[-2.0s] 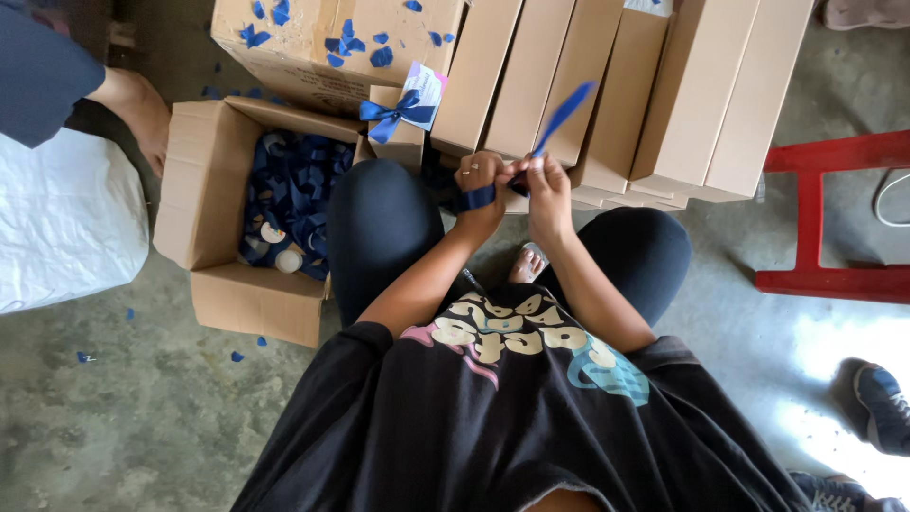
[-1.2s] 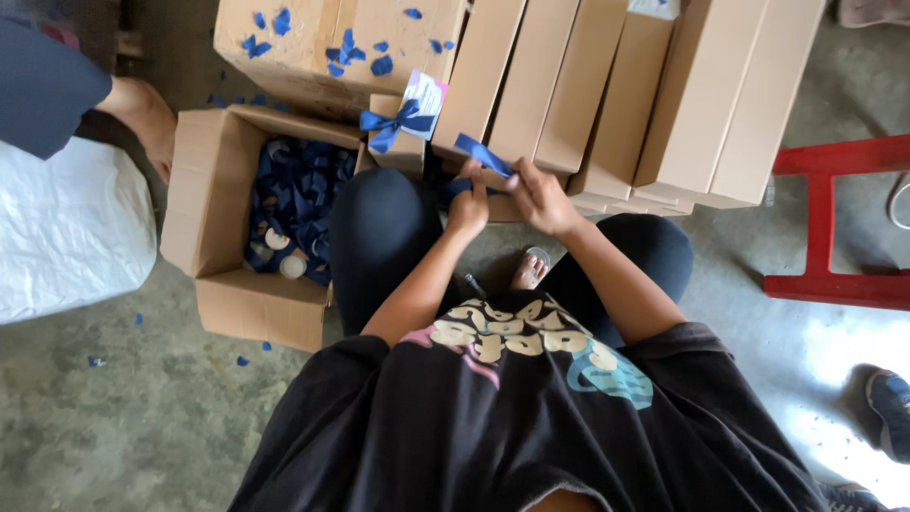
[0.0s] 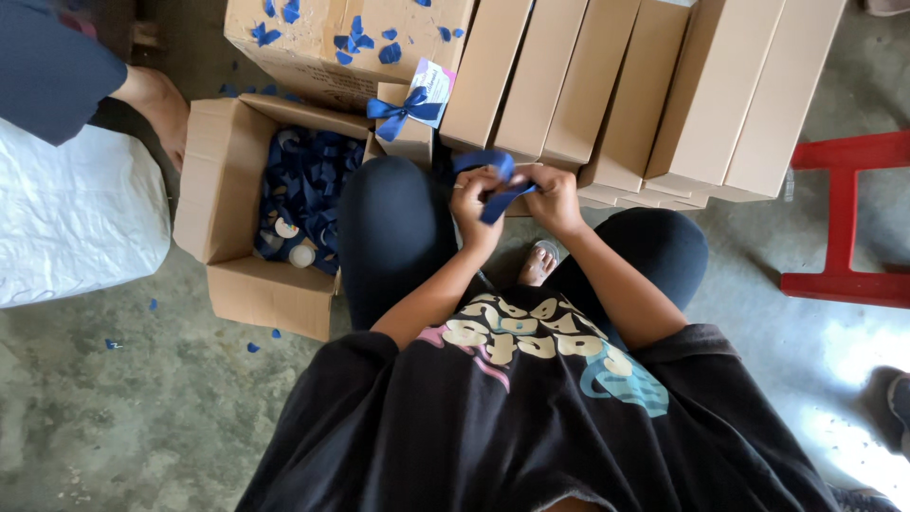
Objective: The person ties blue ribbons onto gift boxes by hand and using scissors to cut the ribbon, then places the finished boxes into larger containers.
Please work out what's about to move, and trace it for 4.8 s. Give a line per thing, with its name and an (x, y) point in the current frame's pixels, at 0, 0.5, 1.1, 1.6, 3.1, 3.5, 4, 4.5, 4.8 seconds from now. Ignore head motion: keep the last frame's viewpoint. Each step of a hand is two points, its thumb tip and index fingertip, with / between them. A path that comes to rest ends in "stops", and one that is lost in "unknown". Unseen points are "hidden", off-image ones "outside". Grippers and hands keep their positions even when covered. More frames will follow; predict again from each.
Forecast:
blue satin ribbon: (495, 182) (527, 167) (504, 186) (510, 166) (513, 178) (521, 169) (519, 176) (530, 176) (521, 163)
left hand: (502, 178)/(497, 182) (504, 177)/(494, 181) (503, 178)/(501, 169) (506, 182)/(505, 176) (501, 175)/(482, 183) (504, 170)/(481, 165) (494, 172)/(477, 167) (487, 157)/(473, 166) (544, 132)/(545, 152)
right hand: (512, 175)/(506, 175) (525, 184)/(535, 165) (513, 165)/(513, 166) (515, 182)/(519, 184) (464, 226)/(463, 223) (525, 156)/(535, 152) (599, 124)/(590, 124) (601, 133)/(589, 140) (540, 110)/(540, 103)

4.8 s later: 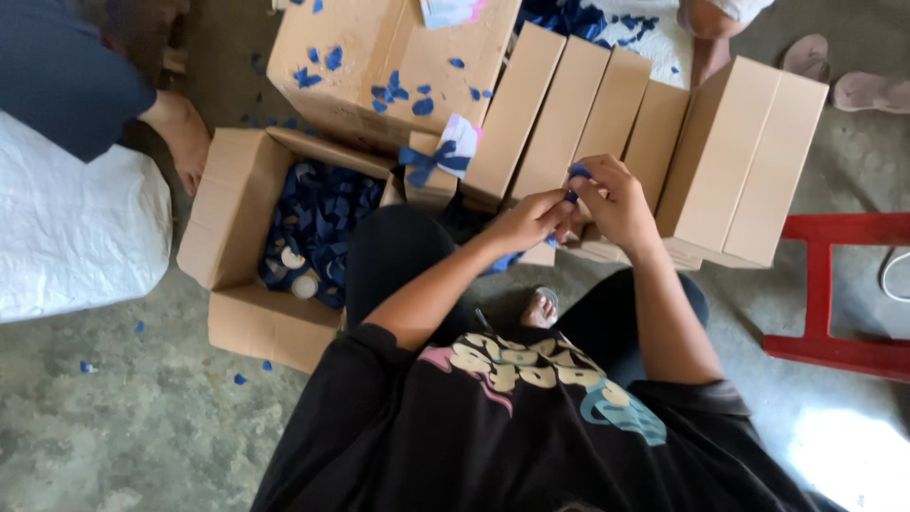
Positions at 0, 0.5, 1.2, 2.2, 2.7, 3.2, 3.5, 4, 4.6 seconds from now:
blue satin ribbon: (547, 228) (532, 253) (525, 251) (531, 235) (560, 248) (601, 226) (584, 227) (574, 224) (575, 226)
white and pink gift tag: hidden hidden (443, 69) (623, 161) (624, 216) (649, 216) (642, 212) (613, 234) (624, 236)
small stack of printed gift tags: (449, 9) (449, 9) (452, 41) (452, 64) stops
left hand: (571, 202)/(571, 220) (571, 186)/(575, 201) (561, 198)/(560, 212) (553, 184)/(563, 198) (589, 230)/(593, 245) (607, 229)/(606, 217) (606, 223)/(605, 221) (602, 223)/(604, 220) (602, 230)/(608, 224)
right hand: (569, 182)/(569, 176) (475, 14)/outside (453, 82)/(442, 57) (624, 186)/(597, 167) (593, 235)/(603, 231) (615, 222)/(623, 222) (618, 226)/(621, 227) (633, 245)/(612, 214) (643, 247)/(616, 226)

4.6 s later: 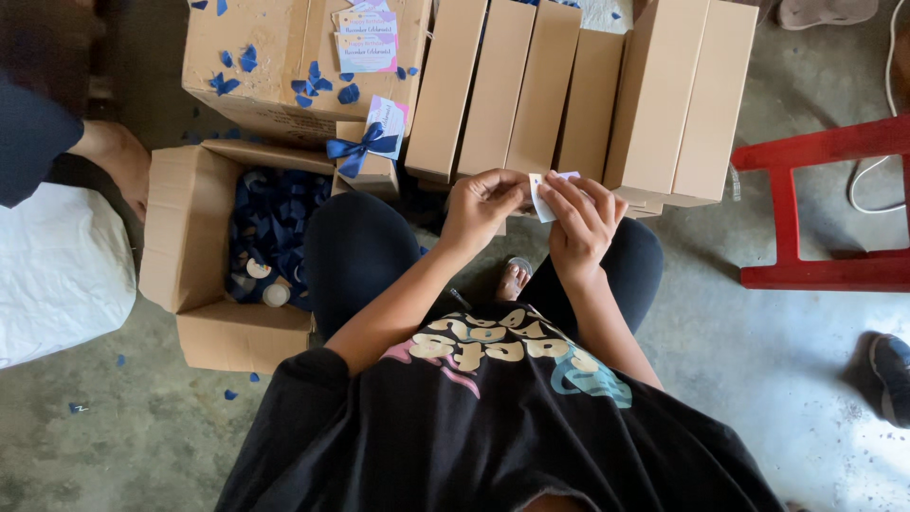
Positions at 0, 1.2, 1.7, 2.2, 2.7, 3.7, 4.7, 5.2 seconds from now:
blue satin ribbon: (505, 192) (490, 205) (514, 204) (528, 200) (523, 237) (501, 211) (489, 223) (491, 207)
white and pink gift tag: (549, 195) (529, 188) (527, 229) (513, 223) (513, 215) (505, 213) (502, 238) (520, 192)
left hand: (532, 192)/(537, 185) (514, 194)/(509, 195) (507, 208)/(496, 207) (511, 208)/(505, 205) (504, 215)/(507, 215) (468, 197)/(470, 199) (473, 214)/(478, 225) (491, 208)/(495, 195)
right hand: (571, 203)/(539, 186) (519, 196)/(526, 203) (560, 183)/(550, 185) (546, 183)/(542, 177) (562, 259)/(523, 238) (510, 207)/(511, 207) (498, 229)/(500, 230) (500, 203)/(498, 201)

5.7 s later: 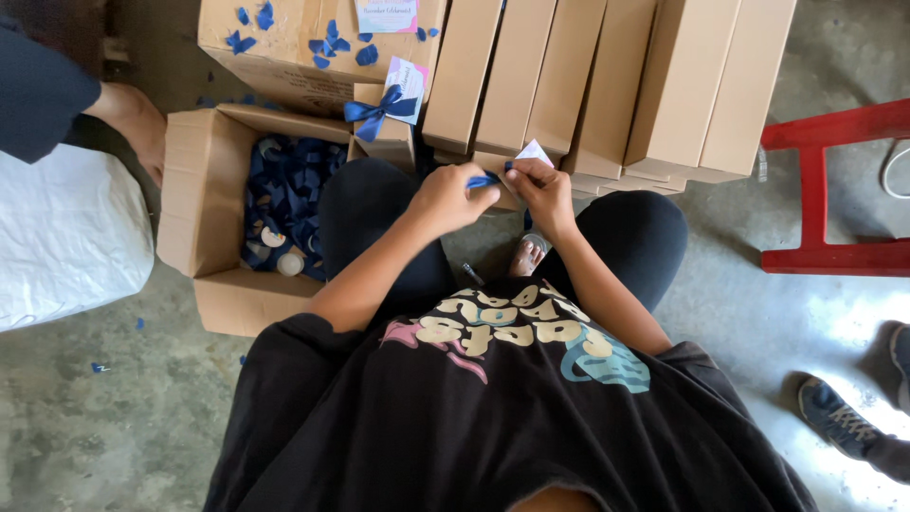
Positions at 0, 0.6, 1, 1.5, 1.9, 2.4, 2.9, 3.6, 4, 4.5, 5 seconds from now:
blue satin ribbon: (492, 178) (501, 177) (507, 169) (502, 168) (514, 179) (516, 173) (512, 171) (503, 176) (512, 175) (516, 182) (514, 185)
white and pink gift tag: (532, 156) (529, 156) (530, 156) (523, 183) (508, 191) (523, 187) (518, 193) (528, 200) (520, 203) (510, 197) (527, 205)
left hand: (496, 191)/(486, 182) (496, 192)/(492, 183) (499, 161)/(498, 160) (499, 168)/(498, 164) (501, 167)/(497, 161) (510, 171)/(513, 163) (503, 170)/(496, 159) (513, 176)/(514, 168) (510, 170)/(508, 168) (504, 169)/(509, 167) (516, 176)/(517, 182)
right hand: (508, 170)/(508, 166) (509, 167)/(507, 165) (503, 168)/(502, 165) (511, 170)/(509, 165) (518, 177)/(514, 174) (517, 169)/(521, 162) (513, 175)/(520, 165) (507, 177)/(507, 166) (505, 177)/(510, 170) (505, 182)/(509, 168) (518, 186)/(513, 179)

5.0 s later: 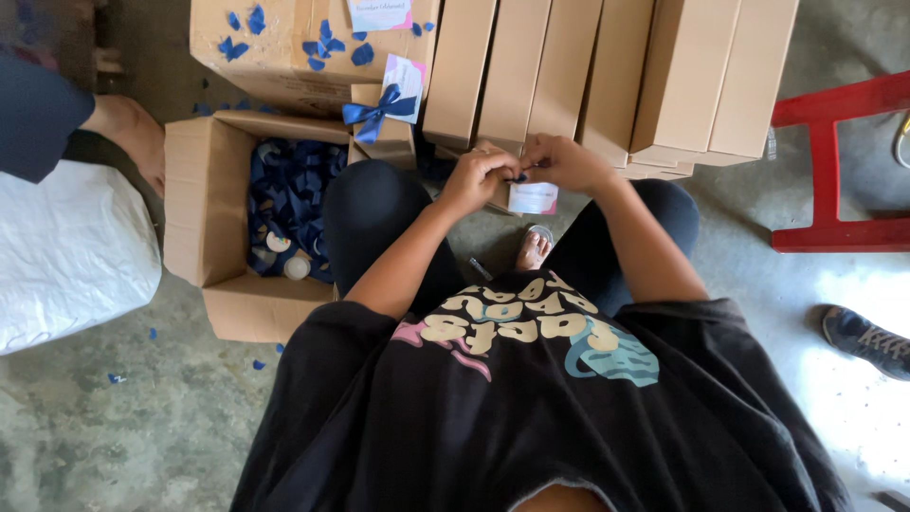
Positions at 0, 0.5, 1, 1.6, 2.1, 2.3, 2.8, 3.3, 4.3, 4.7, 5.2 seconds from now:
blue satin ribbon: (518, 178) (515, 182) (511, 169) (523, 193) (520, 170) (515, 162) (509, 187) (505, 189) (499, 187) (491, 187) (504, 184)
left hand: (519, 168)/(520, 174) (521, 174)/(519, 181) (516, 162)/(518, 160) (518, 165)/(516, 163) (515, 172)/(514, 155) (511, 167)/(511, 147) (488, 165)/(511, 161) (508, 178)/(500, 172) (510, 173)/(505, 168) (512, 167)/(502, 152) (492, 196)/(489, 162)
right hand: (522, 179)/(516, 171) (520, 191)/(519, 178) (516, 166)/(525, 174) (519, 170)/(527, 149) (512, 171)/(514, 160) (512, 171)/(515, 163) (521, 171)/(524, 171) (516, 181)/(515, 170) (520, 174)/(517, 178) (501, 212)/(498, 191) (525, 152)/(512, 152)

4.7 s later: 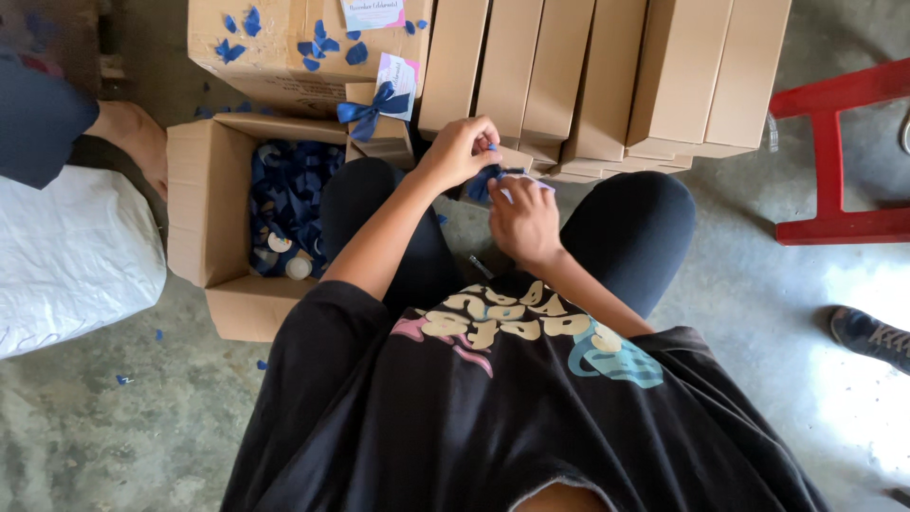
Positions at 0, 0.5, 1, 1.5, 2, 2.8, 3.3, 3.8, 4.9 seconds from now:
blue satin ribbon: (486, 181) (498, 177) (494, 189) (480, 188) (379, 179) (385, 165) stops
brown cardboard gift box: (495, 176) (496, 176) (499, 185) (478, 191) (378, 180) (381, 170) stops
white and pink gift tag: (529, 186) (522, 180) (507, 211) (497, 200) (401, 183) (415, 156) stops
plain brown cardboard gift box: (454, 65) (454, 65) (454, 65) (454, 65) (454, 65) (454, 65) (464, 42) (467, 51) (449, 210)
left hand: (506, 160)/(496, 145) (487, 189)/(483, 155) (503, 152)/(494, 154) (402, 161)/(404, 148) (310, 205)/(310, 196) (504, 264)/(504, 255) (488, 274)/(484, 266) (483, 242)/(473, 236) (317, 239)/(310, 231)
right hand: (496, 204)/(491, 183) (518, 143)/(504, 144) (510, 184)/(515, 191) (483, 220)/(485, 164) (392, 208)/(381, 159) (467, 156)/(499, 123) (455, 102)/(441, 71) (495, 77)/(526, 21) (483, 234)/(468, 200)

